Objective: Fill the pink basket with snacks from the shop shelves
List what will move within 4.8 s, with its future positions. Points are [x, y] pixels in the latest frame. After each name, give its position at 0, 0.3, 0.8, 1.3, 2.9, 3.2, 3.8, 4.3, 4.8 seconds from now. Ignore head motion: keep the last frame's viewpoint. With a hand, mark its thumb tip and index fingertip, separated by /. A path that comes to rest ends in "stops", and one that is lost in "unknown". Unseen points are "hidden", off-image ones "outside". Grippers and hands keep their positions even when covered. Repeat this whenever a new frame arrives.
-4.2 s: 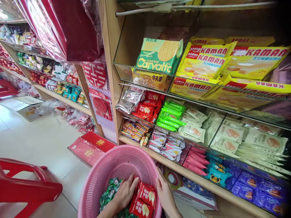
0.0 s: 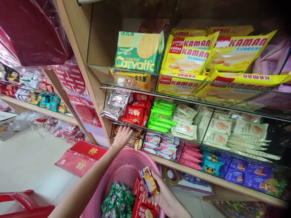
bunch of orange and blue snack packets: [148, 182] [148, 183] [147, 183] [144, 187] [145, 194] [144, 194] [144, 193] [144, 195] [143, 189]
left hand: [131, 134]/[132, 133] [130, 134]/[132, 133] [130, 135]/[130, 134] [145, 193]/[152, 187] [136, 132]/[135, 128] [136, 133]/[137, 125] [134, 134]/[137, 128] [131, 138]/[136, 129] [137, 203]/[144, 176]
right hand: [152, 170]/[144, 177] [151, 172]/[145, 177] [152, 170]/[141, 180] [154, 168]/[141, 175] [149, 193]/[143, 186] [148, 193]/[143, 184] [148, 193]/[142, 184] [146, 190]/[141, 184] [148, 186]/[144, 174]

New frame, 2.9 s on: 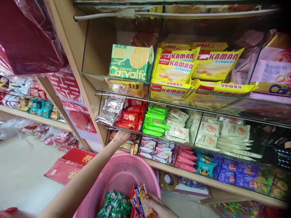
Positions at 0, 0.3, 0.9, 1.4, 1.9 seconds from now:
bunch of orange and blue snack packets: [141, 202] [141, 202] [140, 201] [140, 203] [139, 196]
left hand: [132, 137]/[131, 133] [132, 138]/[133, 130] [130, 139]/[133, 133] [127, 143]/[132, 134] [132, 211]/[139, 183]
right hand: [145, 201]/[139, 193] [145, 201]/[139, 191] [145, 200]/[138, 192] [143, 198]/[137, 192] [145, 193]/[141, 181]

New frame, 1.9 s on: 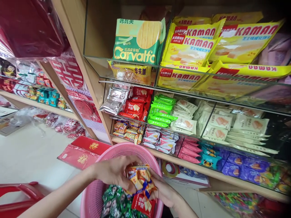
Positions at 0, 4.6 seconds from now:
bunch of orange and blue snack packets: [142, 180] [136, 167]
left hand: [136, 193]/[143, 169] [139, 162]/[139, 157]
right hand: [147, 178]/[143, 168] [140, 157]/[137, 159]

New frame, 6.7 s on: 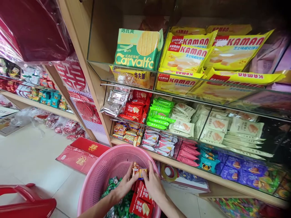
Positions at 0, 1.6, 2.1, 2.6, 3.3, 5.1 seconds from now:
bunch of orange and blue snack packets: [139, 172] [144, 175] [145, 175] [145, 176] [152, 180] [152, 180]
right hand: [145, 170]/[149, 161] [143, 181]/[145, 169] [144, 182]/[144, 170] [143, 183]/[144, 170] [158, 187]/[160, 173] [160, 126]/[157, 128]

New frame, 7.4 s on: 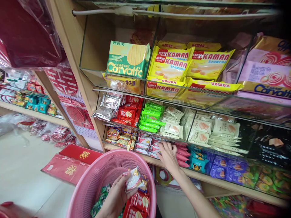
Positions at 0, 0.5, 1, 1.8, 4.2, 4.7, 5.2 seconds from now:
bunch of white and pink snack packets: [133, 180] [132, 178] [153, 193] [150, 195] [122, 182] stops
left hand: [132, 174]/[132, 171] [130, 172]/[133, 170] [142, 179]/[152, 181] [153, 194]/[152, 188] [127, 177]/[128, 171] [127, 170]/[127, 162] [129, 169]/[131, 161]
right hand: [160, 151]/[157, 144] [160, 150]/[158, 144] [159, 204]/[155, 185] [156, 187]/[156, 171] [153, 154]/[152, 152] [153, 156]/[152, 154] [156, 154]/[152, 153]

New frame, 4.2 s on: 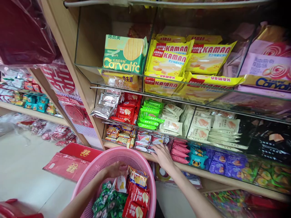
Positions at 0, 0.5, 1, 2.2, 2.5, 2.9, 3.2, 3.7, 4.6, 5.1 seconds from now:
bunch of white and pink snack packets: [157, 142] [156, 147] [155, 147] [141, 184] [142, 183] [139, 173] [150, 173] [150, 184] [117, 181] [121, 183]
left hand: [127, 174]/[129, 168] [127, 167]/[127, 160] [129, 166]/[131, 158] [145, 184]/[145, 177] [144, 183]/[145, 176] [136, 166]/[140, 166] [137, 165]/[146, 165] [150, 185]/[148, 171] [117, 181]/[123, 167] [124, 182]/[124, 170]
right hand: [153, 151]/[151, 149] [152, 153]/[151, 152] [155, 151]/[152, 150] [143, 145]/[142, 133] [144, 145]/[143, 138] [148, 149]/[148, 142] [156, 169]/[154, 165] [154, 178]/[151, 172] [156, 180]/[152, 173] [153, 181]/[150, 175]

